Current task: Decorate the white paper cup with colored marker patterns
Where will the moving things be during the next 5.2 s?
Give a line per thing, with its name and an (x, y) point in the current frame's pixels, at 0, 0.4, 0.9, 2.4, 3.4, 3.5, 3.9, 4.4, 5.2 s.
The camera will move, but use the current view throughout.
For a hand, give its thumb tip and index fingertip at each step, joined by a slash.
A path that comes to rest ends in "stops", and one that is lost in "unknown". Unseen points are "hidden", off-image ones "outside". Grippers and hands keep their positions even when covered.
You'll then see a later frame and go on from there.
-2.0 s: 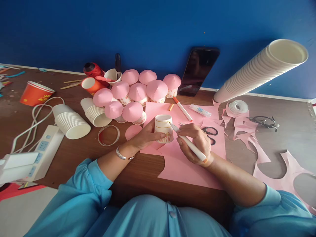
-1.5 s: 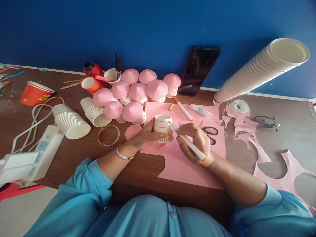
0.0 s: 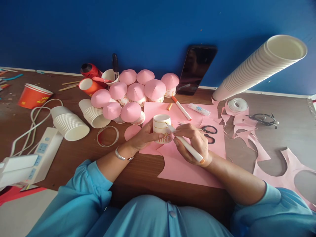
white marker with orange-yellow end: (186, 144) (186, 144) (186, 142) (184, 145) (184, 144) (184, 144) (181, 149) stops

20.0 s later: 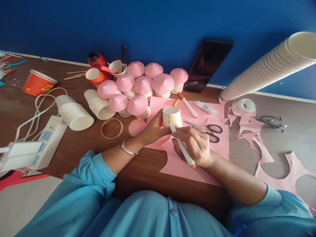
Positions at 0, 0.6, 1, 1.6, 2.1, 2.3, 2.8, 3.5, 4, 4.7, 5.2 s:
white marker with orange-yellow end: (182, 146) (183, 145) (183, 145) (183, 146) (183, 146) (184, 144) (185, 145) (190, 141) (190, 140) (190, 141) (189, 143)
left hand: (181, 130)/(174, 114) (181, 128)/(175, 114) (180, 128)/(174, 114) (179, 129)/(174, 113) (179, 128)/(173, 113) (176, 124)/(171, 115) (177, 128)/(170, 114) (169, 121)/(173, 114) (170, 118)/(173, 111) (167, 118)/(174, 110) (173, 123)/(175, 112)
right hand: (175, 138)/(172, 135) (175, 137)/(171, 132) (176, 137)/(172, 133) (176, 138)/(173, 136) (176, 139)/(173, 136) (176, 138)/(173, 135) (176, 139)/(174, 134) (180, 136)/(181, 128) (181, 136)/(181, 128) (180, 137)/(181, 129) (179, 137)/(179, 130)

